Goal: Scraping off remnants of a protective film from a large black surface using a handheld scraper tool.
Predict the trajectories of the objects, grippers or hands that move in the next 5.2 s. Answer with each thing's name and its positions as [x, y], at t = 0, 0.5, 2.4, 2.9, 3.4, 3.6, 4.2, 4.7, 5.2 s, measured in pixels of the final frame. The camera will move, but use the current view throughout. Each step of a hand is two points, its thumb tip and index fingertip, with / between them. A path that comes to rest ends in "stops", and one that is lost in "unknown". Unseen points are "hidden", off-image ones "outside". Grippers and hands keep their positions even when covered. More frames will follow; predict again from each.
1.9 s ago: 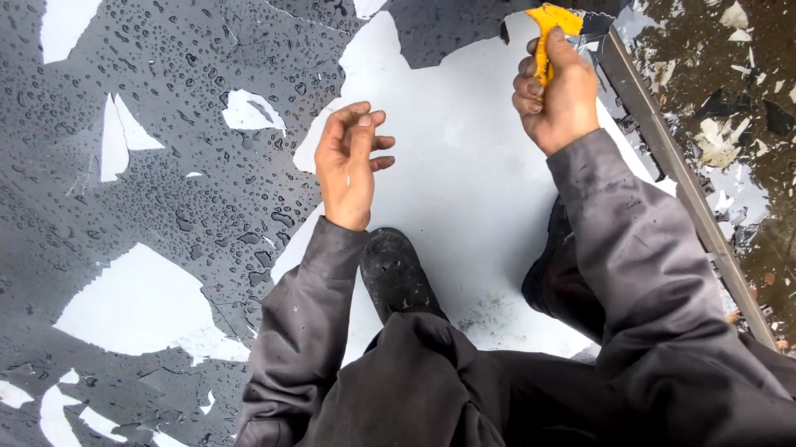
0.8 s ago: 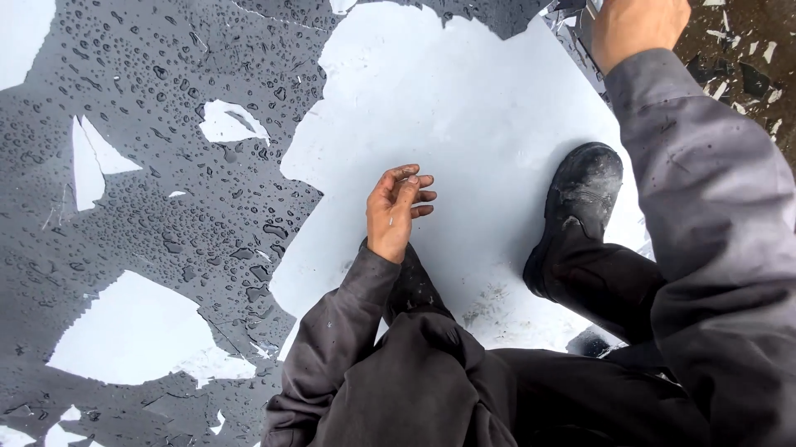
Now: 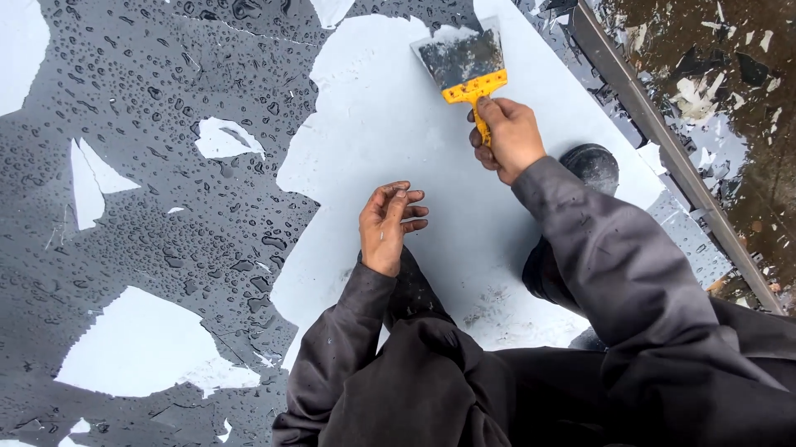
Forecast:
yellow-handled scraper: [473, 84] [471, 30] outside outside outside outside [478, 2] [459, 7] outside
left hand: [402, 194]/[409, 187] [418, 152]/[426, 150] [382, 176]/[389, 166] [381, 165]/[389, 159] [362, 166]/[384, 166] [348, 170]/[385, 200] [448, 26]/[440, 56] outside/[483, 18] outside
right hand: [481, 97]/[475, 117] [482, 46]/[481, 67] outside/[497, 12] unknown

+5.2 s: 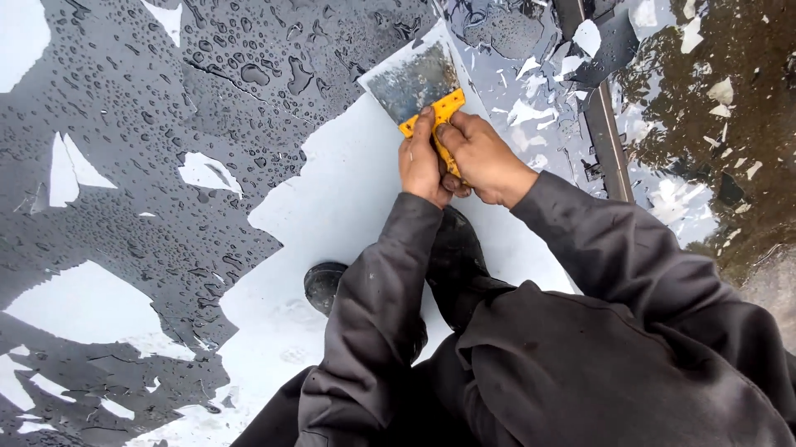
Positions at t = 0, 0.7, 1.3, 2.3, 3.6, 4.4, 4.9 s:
yellow-handled scraper: [430, 112] [421, 172] [463, 111] [425, 106] [481, 90] [462, 158] [363, 173]
dark gray piece of peeled film: hidden hidden hidden hidden [475, 41] [431, 113] hidden
left hand: [421, 107]/[449, 120] [401, 163]/[439, 176] [443, 114]/[458, 120] [412, 94]/[410, 109] [391, 153]/[408, 150] [437, 198]/[431, 168] [392, 27]/[378, 3]
right hand: [442, 127]/[433, 133] [429, 191]/[425, 195] [472, 129]/[471, 140] [424, 124]/[418, 131] [470, 122]/[469, 131] [467, 195]/[465, 192] unknown

